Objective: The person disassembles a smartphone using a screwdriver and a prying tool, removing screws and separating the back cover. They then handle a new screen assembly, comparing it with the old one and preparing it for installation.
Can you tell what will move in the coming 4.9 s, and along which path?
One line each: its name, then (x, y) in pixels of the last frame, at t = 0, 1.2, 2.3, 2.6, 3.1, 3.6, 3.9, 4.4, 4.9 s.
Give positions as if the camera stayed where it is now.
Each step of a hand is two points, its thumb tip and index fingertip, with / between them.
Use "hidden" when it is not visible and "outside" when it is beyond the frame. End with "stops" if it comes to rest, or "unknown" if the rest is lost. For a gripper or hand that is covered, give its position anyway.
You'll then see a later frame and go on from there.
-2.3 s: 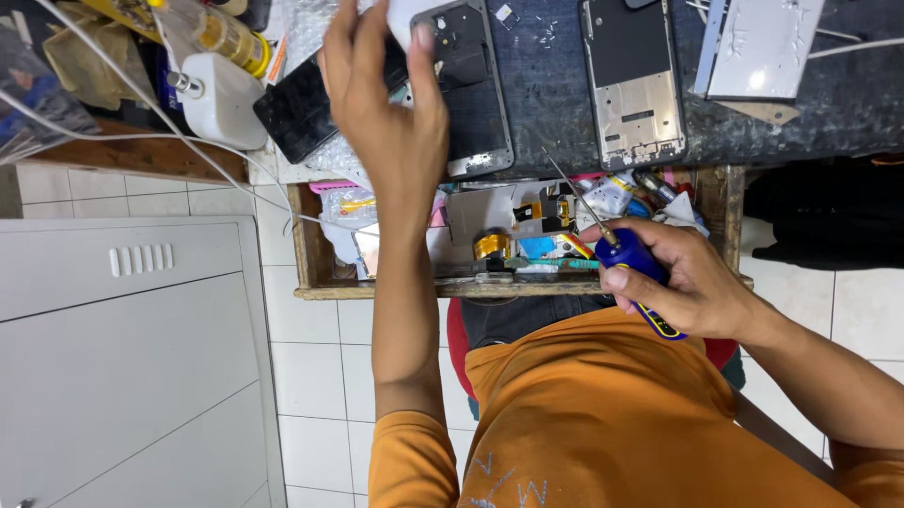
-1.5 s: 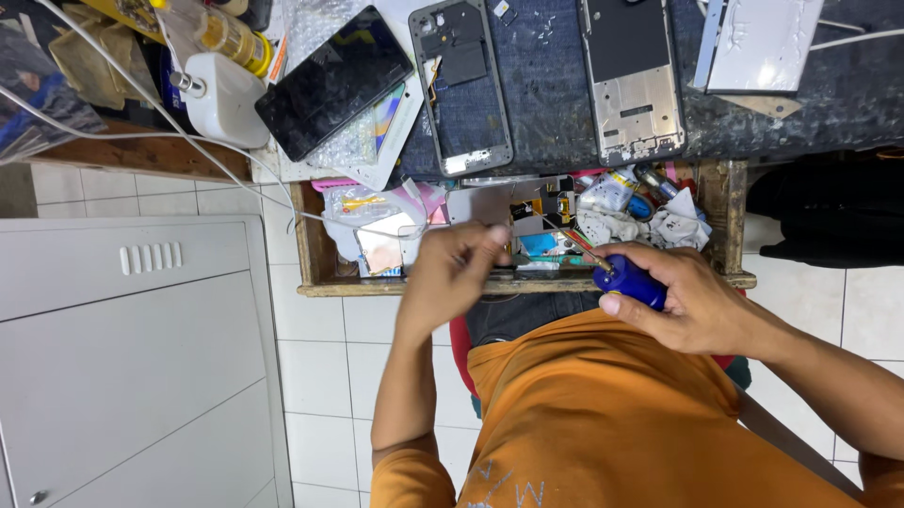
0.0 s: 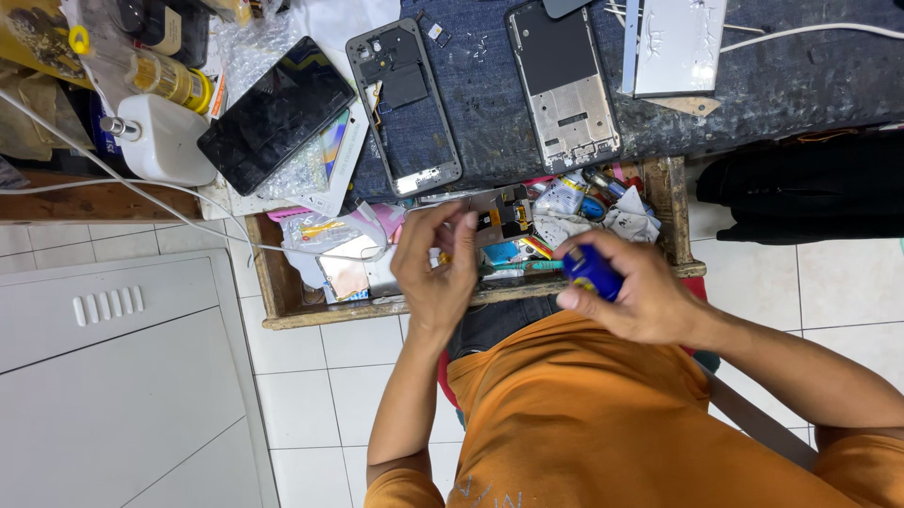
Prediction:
blue electric rotary tool with metal rod: (593, 272) (692, 168) (763, 195) (765, 197) (707, 228) (700, 216) (700, 216) (694, 220) (702, 205)
silver and black phone midframe: (562, 86) (549, 183) (562, 178) stops
left hand: (473, 215)/(460, 202) (553, 195)/(566, 196) (567, 187)/(572, 180) (567, 186)/(572, 177) stops
right hand: (564, 293)/(567, 252) (649, 201)/(670, 159) (744, 222)/(759, 158) (739, 229)/(733, 177) (727, 251)/(662, 174) (712, 257)/(666, 152) (705, 261)/(669, 148) (699, 264)/(665, 151) (686, 228)/(675, 154)

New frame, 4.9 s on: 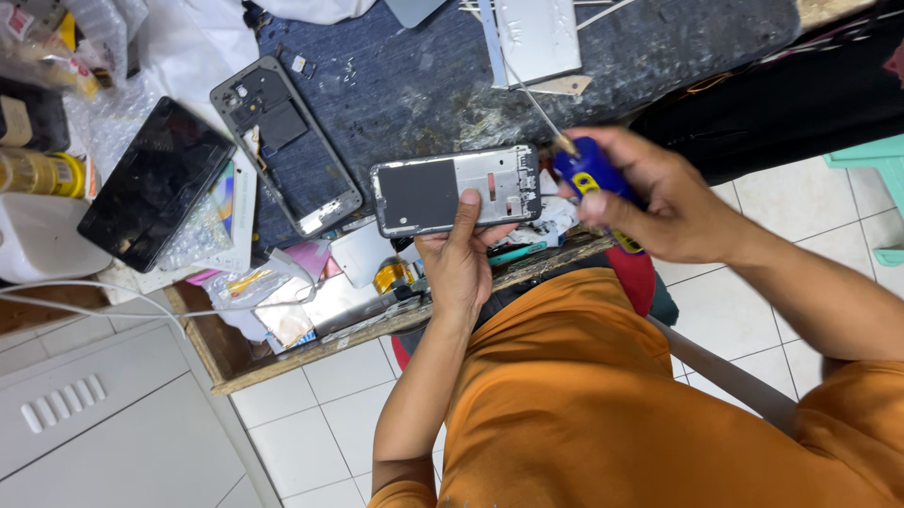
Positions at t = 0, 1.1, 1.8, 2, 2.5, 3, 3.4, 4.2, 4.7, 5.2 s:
blue electric rotary tool with metal rod: (597, 186) (641, 178) (640, 172) (638, 172) (630, 171) (626, 168) (614, 172) (507, 267) (509, 259) (510, 254)
silver and black phone midframe: (456, 190) (456, 190) (457, 191) (458, 192) (459, 191) (461, 191) (467, 196) (484, 184) (489, 184) (481, 180)
left hand: (470, 194)/(473, 179) (470, 194)/(472, 181) (471, 195)/(474, 181) (471, 195)/(473, 179) (471, 195)/(472, 181) (473, 194)/(474, 180) (482, 201)/(482, 186) (447, 216)/(450, 199) stops
right hand: (585, 213)/(563, 141) (625, 200)/(628, 142) (629, 191)/(628, 135) (628, 191)/(625, 136) (621, 193)/(618, 137) (615, 189)/(611, 132) (583, 205)/(582, 154) (500, 282)/(496, 228) (496, 273)/(497, 229) (498, 270)/(502, 224)

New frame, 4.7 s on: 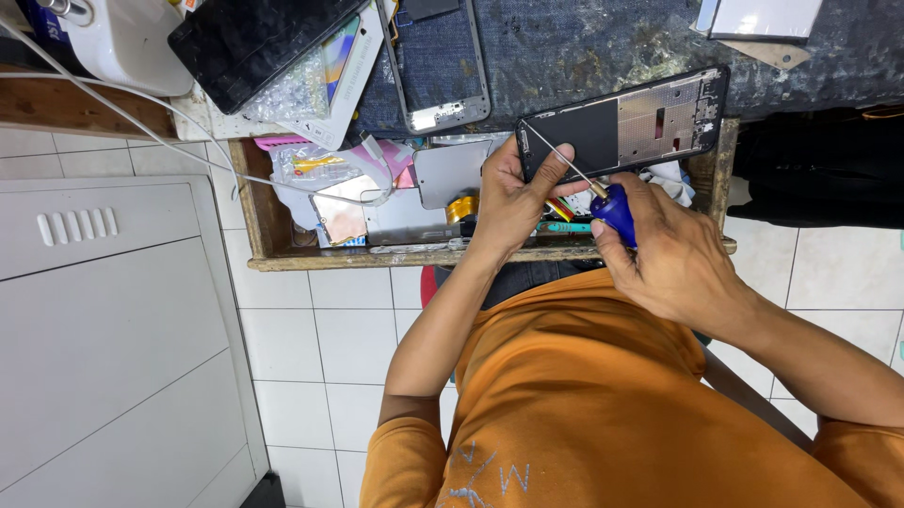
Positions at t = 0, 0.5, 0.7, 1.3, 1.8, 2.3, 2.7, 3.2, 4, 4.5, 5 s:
blue electric rotary tool with metal rod: (617, 217) (620, 213) (636, 213) (657, 185) (691, 201) (701, 199) (722, 198) (753, 197) (747, 201) (729, 194) (734, 198)
silver and black phone midframe: (621, 130) (615, 124) (620, 128) (587, 129) (622, 122) (608, 120) (610, 121) (607, 121) (605, 123) (632, 151) (644, 153)
left hand: (566, 147)/(571, 132) (562, 145)/(566, 129) (569, 149)/(569, 132) (551, 147)/(555, 131) (571, 144)/(565, 133) (564, 137)/(567, 126) (563, 137)/(566, 128) (560, 140)/(562, 128) (559, 140)/(559, 131) (608, 202)/(595, 183) (640, 187)/(638, 165)
right hand: (598, 228)/(616, 181) (601, 225)/(621, 178) (620, 221)/(641, 177) (636, 195)/(638, 201) (671, 207)/(697, 166) (679, 205)/(705, 167) (698, 205)/(725, 171) (730, 199)/(757, 167) (724, 204)/(741, 179) (706, 202)/(728, 177) (713, 207)/(734, 187)

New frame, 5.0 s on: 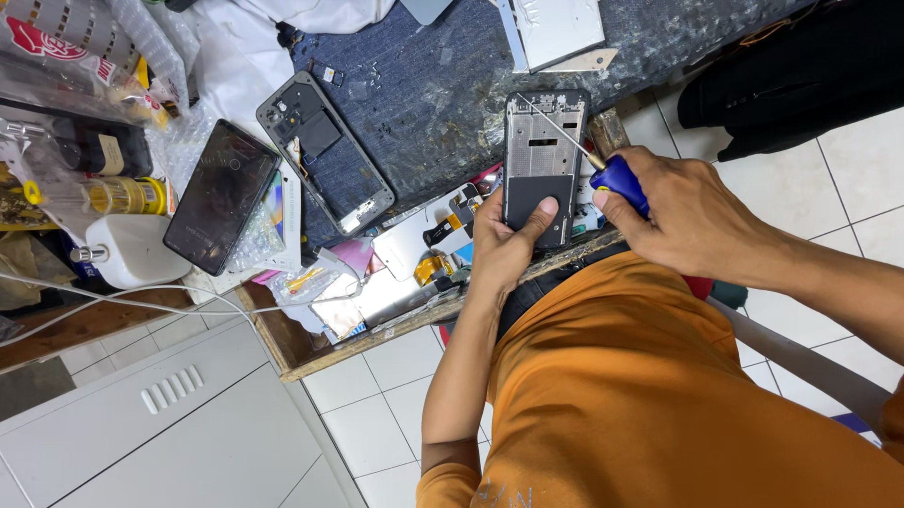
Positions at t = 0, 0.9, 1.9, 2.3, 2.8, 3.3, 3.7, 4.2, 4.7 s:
blue electric rotary tool with metal rod: (621, 185) (652, 187) (647, 194) (580, 205) (590, 206) (618, 217) (639, 226) (623, 217) (661, 213)
silver and black phone midframe: (544, 171) (537, 171) (536, 183) (513, 186) (514, 186) (517, 188) (528, 187) (482, 187) (477, 184)
left hand: (554, 201)/(547, 181) (549, 201)/(543, 179) (562, 225)/(555, 205) (559, 209)/(544, 189) (561, 202)/(543, 185) (558, 202)/(539, 185) (539, 196)/(525, 181) (498, 192)/(486, 176) (487, 188)/(478, 172)
right hand: (603, 201)/(622, 173) (630, 202)/(647, 178) (618, 211)/(637, 184) (557, 223)/(588, 201) (564, 225)/(593, 202) (590, 236)/(616, 212) (614, 243)/(631, 216) (598, 237)/(613, 194) (644, 236)/(659, 192)

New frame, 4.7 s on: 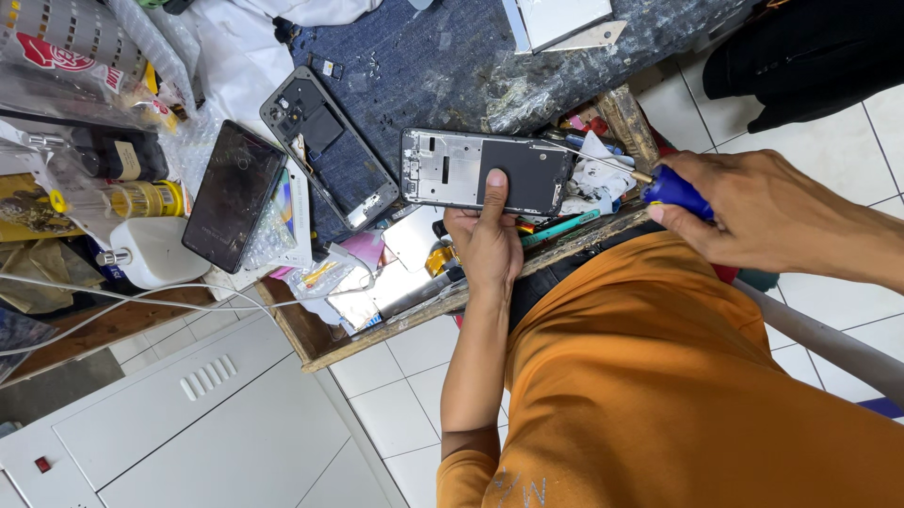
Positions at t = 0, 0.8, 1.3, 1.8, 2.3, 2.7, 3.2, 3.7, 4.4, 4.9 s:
blue electric rotary tool with metal rod: (679, 193) (642, 174) (693, 199) (687, 225) (681, 239) (534, 180) (514, 241) stops
silver and black phone midframe: (484, 172) (487, 173) (479, 172) (471, 189) (439, 203) (335, 277) (370, 275) (353, 268) (450, 250) (467, 272)
teal toothbrush: (561, 229) (561, 229) (561, 229) (561, 229) (561, 229) (561, 229) (526, 249) (557, 239) (571, 172) (596, 110)
left hand: (495, 176)/(485, 160) (498, 177)/(490, 162) (497, 176)/(491, 165) (494, 187)/(486, 181) (454, 195)/(444, 188) (351, 283)/(331, 258) (339, 300)/(388, 245) (301, 294)/(348, 237) (382, 249)/(454, 216) (399, 266)/(488, 222)
right hand: (661, 219)/(677, 171) (625, 204)/(634, 149) (668, 222)/(688, 182) (641, 239)/(654, 218) (640, 259)/(642, 228) (544, 196)/(540, 144) (536, 240)/(537, 246) (575, 240)/(577, 227) (624, 196)/(605, 196) (663, 144)/(652, 141)

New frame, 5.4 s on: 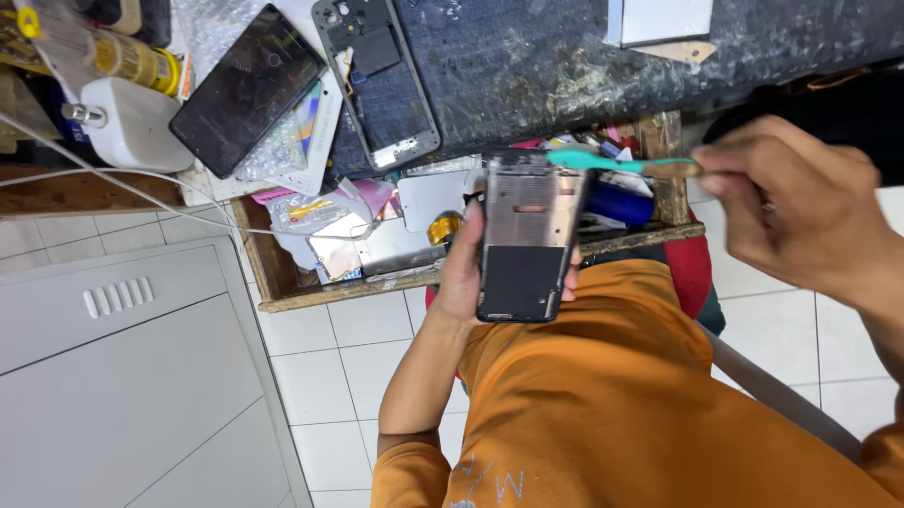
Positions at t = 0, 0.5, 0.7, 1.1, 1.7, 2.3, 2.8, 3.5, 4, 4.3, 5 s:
silver and black phone midframe: (530, 237) (521, 176) (545, 202) (550, 225) (435, 178) (412, 188) (406, 196) (479, 209) (510, 238) (523, 234) (558, 259)
teal toothbrush: (650, 167) (570, 292) (575, 205) (673, 76) (610, 237) (565, 298) (567, 280) (591, 221) (669, 149) (598, 209) (588, 168)
left hand: (471, 207)/(567, 218) (464, 148)/(550, 149) (487, 173)/(573, 179) (488, 200)/(568, 194) (362, 194)/(466, 145) (339, 232)/(425, 150) (340, 268)/(385, 157) (386, 254)/(498, 176) (410, 241)/(537, 196) (419, 232)/(550, 204) (479, 233)/(585, 232)
right hand: (707, 169)/(710, 155) (634, 288)/(618, 270) (648, 214)/(636, 208) (711, 130)/(724, 113) (640, 256)/(641, 229) (592, 297)/(586, 280) (600, 283)/(594, 265) (640, 213)/(638, 198) (697, 167)/(716, 142) (644, 215)/(640, 193) (612, 198)/(607, 168)

